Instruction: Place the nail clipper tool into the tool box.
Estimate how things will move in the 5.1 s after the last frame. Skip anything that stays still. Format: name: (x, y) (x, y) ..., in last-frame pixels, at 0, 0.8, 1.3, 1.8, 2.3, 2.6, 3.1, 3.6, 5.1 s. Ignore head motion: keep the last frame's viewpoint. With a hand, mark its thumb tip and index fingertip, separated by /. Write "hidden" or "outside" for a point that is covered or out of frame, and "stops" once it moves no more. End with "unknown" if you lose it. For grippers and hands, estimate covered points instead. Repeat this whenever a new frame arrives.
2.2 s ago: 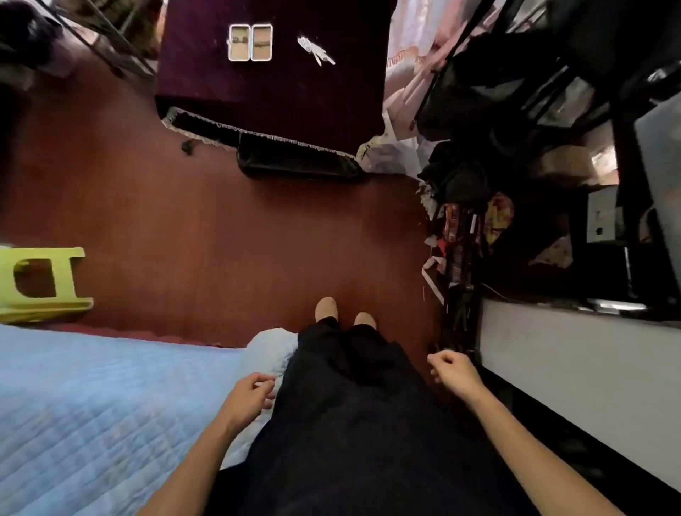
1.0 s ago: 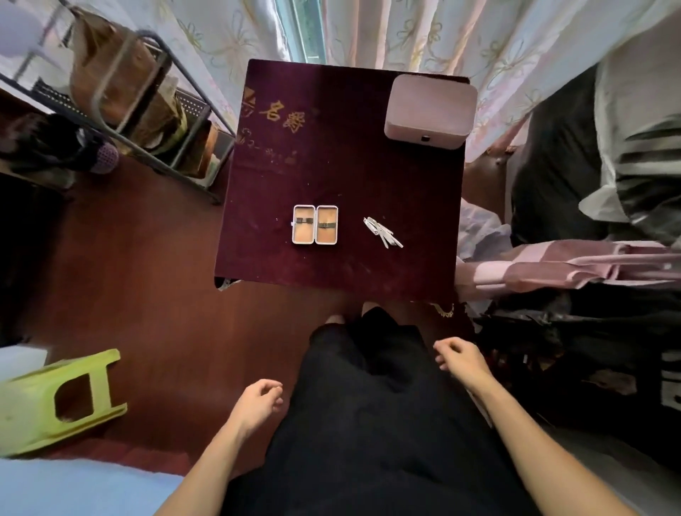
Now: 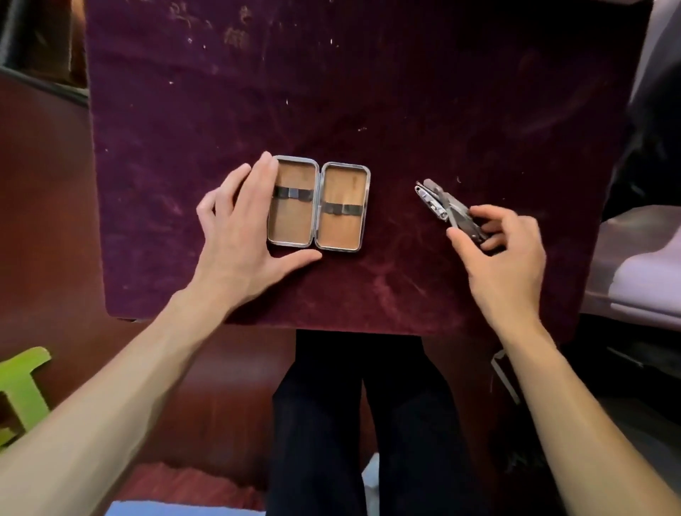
thin metal cuticle pick: hidden (441, 193) (441, 193) (441, 193) (443, 194) (450, 201) (450, 199) (453, 206) (386, 232)
left hand: (319, 259)/(267, 164) (350, 235)/(303, 170) (357, 233)/(302, 159) (363, 241)/(307, 161) (363, 239)/(326, 168) (361, 235)/(328, 170) (359, 233)/(326, 171) (360, 232)/(327, 170) (343, 216)/(326, 170)
right hand: (452, 232)/(467, 209) (459, 217)/(478, 194) (460, 220)/(467, 201) (446, 228)/(453, 203) (464, 219)/(465, 212) (467, 217)/(466, 210) (465, 216)/(463, 213) (465, 218)/(463, 213) (391, 260)/(395, 259)

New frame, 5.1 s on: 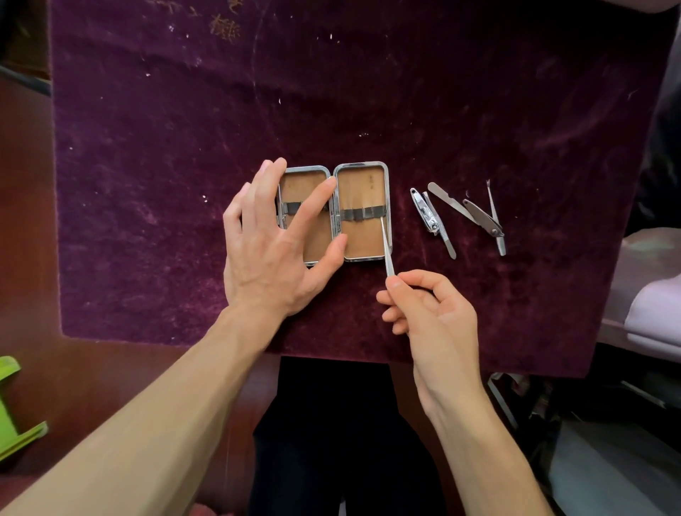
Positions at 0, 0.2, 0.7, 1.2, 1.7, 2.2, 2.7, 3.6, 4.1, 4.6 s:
thin metal cuticle pick: (386, 249) (382, 233) (378, 221) (379, 209) stops
right hand: (391, 280)/(395, 279) (387, 264)/(401, 273) (386, 251)/(402, 275) (381, 239)/(397, 264) (385, 243)/(398, 265) (386, 242)/(396, 263) (399, 244)/(414, 258) (454, 253)/(462, 239) (460, 215)/(464, 184) (458, 209)/(449, 179)

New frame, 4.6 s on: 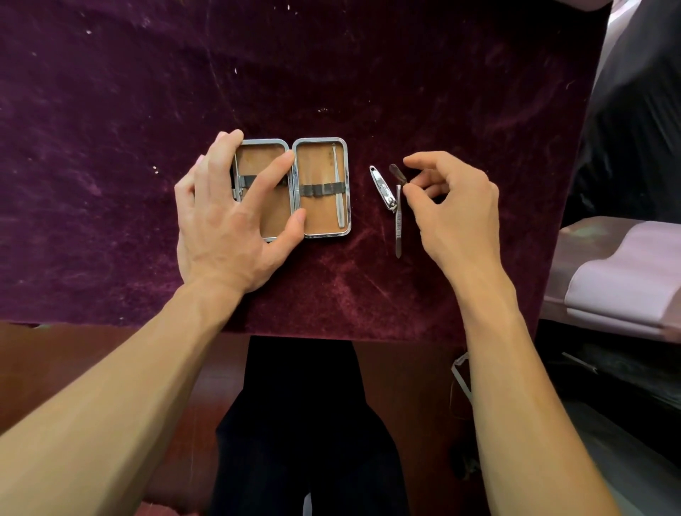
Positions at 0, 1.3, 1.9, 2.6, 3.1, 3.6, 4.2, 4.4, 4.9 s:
flat metal file knife: (402, 178) (340, 216) (334, 217) (329, 221) (331, 210) (328, 195) (328, 191) (328, 189) (327, 186)
right hand: (415, 187)/(406, 158) (343, 246)/(350, 239) (344, 241)/(350, 247) (336, 243)/(338, 255) (333, 236)/(341, 254) (332, 215)/(342, 237) (334, 223)/(341, 249) (334, 219)/(341, 247) (334, 214)/(340, 249)

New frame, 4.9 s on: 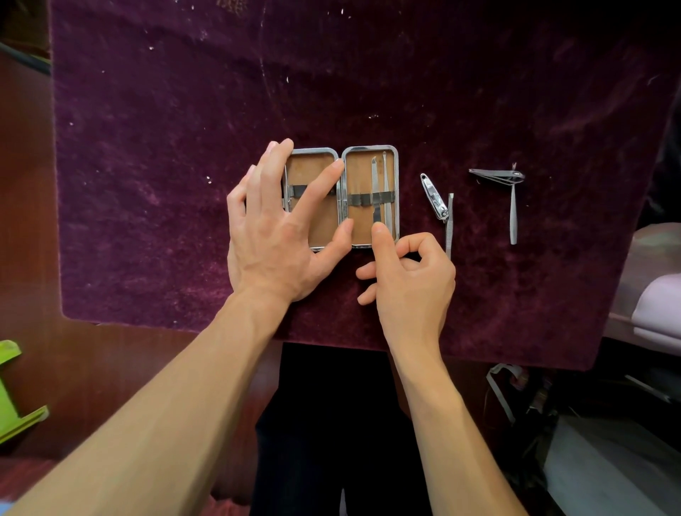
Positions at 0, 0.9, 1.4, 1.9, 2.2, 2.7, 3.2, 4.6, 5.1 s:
metal ear pick: (513, 206) (513, 206) (513, 206) (513, 206) (514, 203) (539, 241) (379, 238) (365, 201) (365, 198)
right hand: (382, 224)/(387, 260) (396, 225)/(386, 258) (434, 236)/(422, 263) (518, 241)/(533, 228) (509, 228)/(521, 217) (529, 276)/(531, 269) (387, 278)/(385, 275) (370, 233)/(382, 261) (368, 231)/(379, 261)

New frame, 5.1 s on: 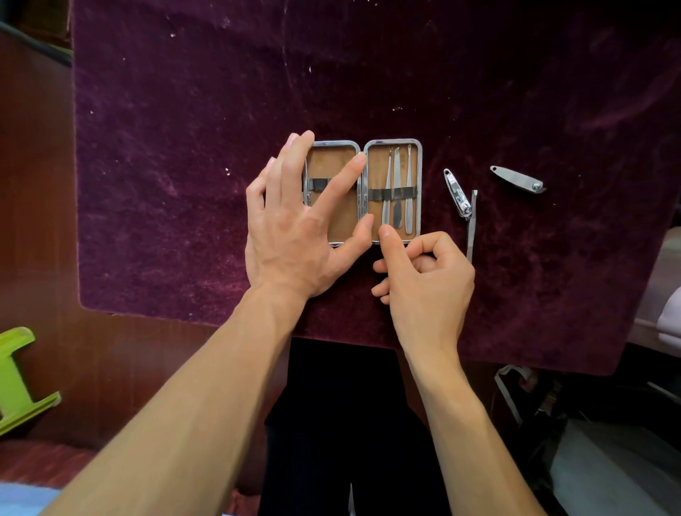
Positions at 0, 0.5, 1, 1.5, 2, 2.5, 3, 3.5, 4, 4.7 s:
metal tweezers: (471, 226) (471, 226) (471, 226) (471, 226) (471, 220) (466, 231) (380, 236) (378, 207) (377, 190) (377, 196)
left hand: (363, 211)/(350, 154) (363, 211)/(349, 153) (363, 211)/(349, 153) (363, 211)/(350, 154) (363, 210)/(348, 154) (364, 211)/(349, 155) (360, 208)/(349, 153) (351, 204)/(349, 153) stops
right hand: (388, 227)/(398, 258) (392, 225)/(398, 256) (418, 226)/(424, 261) (471, 239)/(492, 225) (467, 241)/(476, 235) (466, 256)/(469, 255) (382, 263)/(383, 261) (377, 234)/(377, 234) (379, 215)/(381, 212) (383, 231)/(386, 183)

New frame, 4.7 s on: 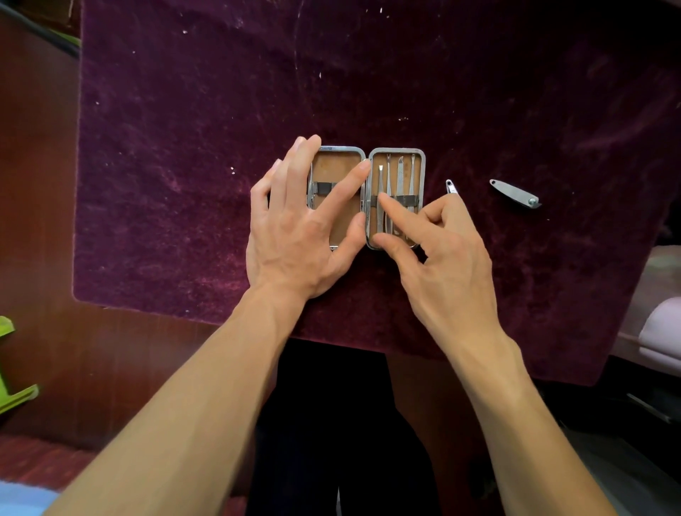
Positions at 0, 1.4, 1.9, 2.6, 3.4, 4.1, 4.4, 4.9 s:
slanted-edge nail clipper: (515, 194) (515, 194) (515, 194) (515, 194) (515, 194) (455, 230) (366, 238) (329, 203)
left hand: (356, 209)/(355, 159) (356, 209)/(354, 158) (356, 211)/(354, 160) (357, 209)/(355, 158) (354, 209)/(353, 161) (346, 216)/(345, 161) (329, 255)/(347, 221) (320, 242)/(338, 226)
right hand: (384, 237)/(390, 190) (379, 237)/(385, 174) (378, 232)/(386, 167) (390, 228)/(402, 158) (477, 217)/(493, 191) (448, 237)/(457, 225) (351, 246)/(360, 245) (328, 225)/(324, 224)

